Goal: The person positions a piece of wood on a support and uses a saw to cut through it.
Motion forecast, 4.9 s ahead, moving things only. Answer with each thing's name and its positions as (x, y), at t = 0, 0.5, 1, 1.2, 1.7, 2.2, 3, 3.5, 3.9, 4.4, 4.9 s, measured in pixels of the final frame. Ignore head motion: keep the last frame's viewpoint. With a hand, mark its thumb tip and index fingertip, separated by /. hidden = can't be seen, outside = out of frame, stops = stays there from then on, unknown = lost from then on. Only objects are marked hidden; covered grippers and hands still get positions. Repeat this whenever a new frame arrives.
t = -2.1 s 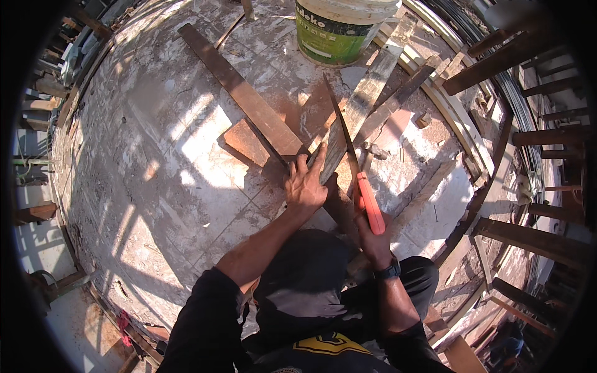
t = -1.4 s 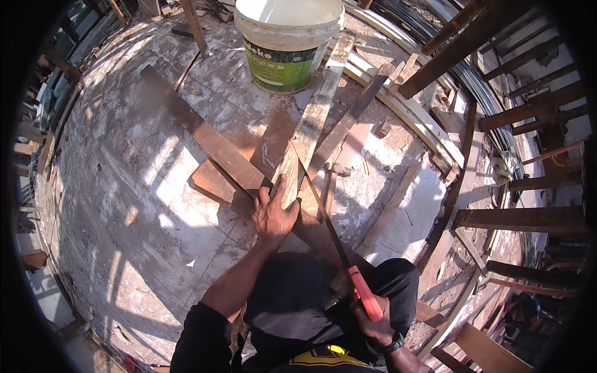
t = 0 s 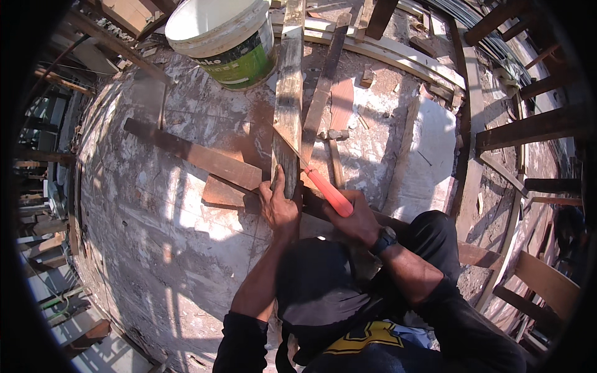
hand saw with red handle: (309, 172) (303, 158) (319, 182) (335, 185) (303, 145) (292, 147) (295, 138) (302, 163) (299, 153) (331, 202) (351, 236)
pale weathered wooden plank: (286, 154) (283, 150) (272, 166) (278, 157) (285, 151) (278, 154) (282, 148) (274, 157) (278, 154) (270, 158) (272, 158)
left hand: (297, 192)/(280, 166) (296, 187)/(279, 163) (290, 187)/(270, 169) (296, 184)/(279, 163) (298, 179)/(283, 154) (289, 186)/(275, 164) (295, 181)/(279, 159) (288, 190)/(273, 167) (290, 187)/(276, 165) (281, 190)/(267, 165) (282, 182)/(267, 160)
right hand: (327, 209)/(329, 207) (321, 186)/(325, 185) (348, 224)/(350, 221) (362, 227)/(363, 225) (327, 178)/(333, 179) (313, 180)/(321, 182) (317, 180)/(324, 182) (329, 204)/(333, 205) (325, 185)/(332, 186) (358, 247)/(353, 235) (368, 270)/(360, 255)

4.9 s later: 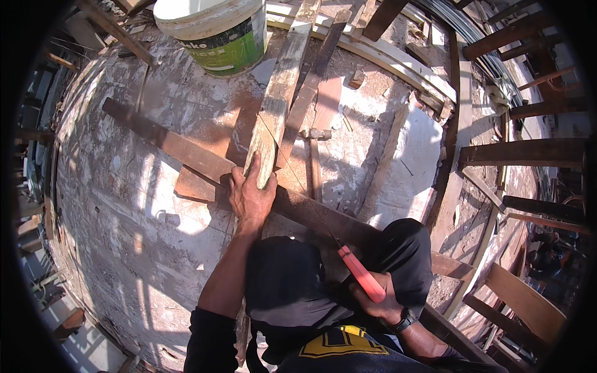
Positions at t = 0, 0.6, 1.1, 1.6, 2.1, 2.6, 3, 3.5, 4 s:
hand saw with red handle: (336, 242) (290, 150) (299, 185) (336, 221) (336, 211) (301, 155) (305, 170) (287, 144) (382, 196)
pale weathered wooden plank: (263, 149) (272, 141) (261, 147) (262, 145) (268, 139) (270, 142) (264, 141) (265, 139) (256, 150)
left hand: (270, 175)/(257, 150) (273, 174)/(265, 145) (268, 178)/(256, 151) (275, 176)/(259, 152) (279, 178)/(267, 150) (281, 171)/(267, 146) (275, 174)/(261, 147) (275, 171)/(261, 147) (269, 171)/(248, 150)
right hand: (350, 279)/(343, 263) (306, 191)/(309, 190) (312, 228)/(314, 222) (349, 267)/(346, 252) (351, 255)/(351, 247) (316, 197)/(320, 194) (324, 215)/(326, 212) (325, 209)/(328, 205) (388, 248)/(391, 243)

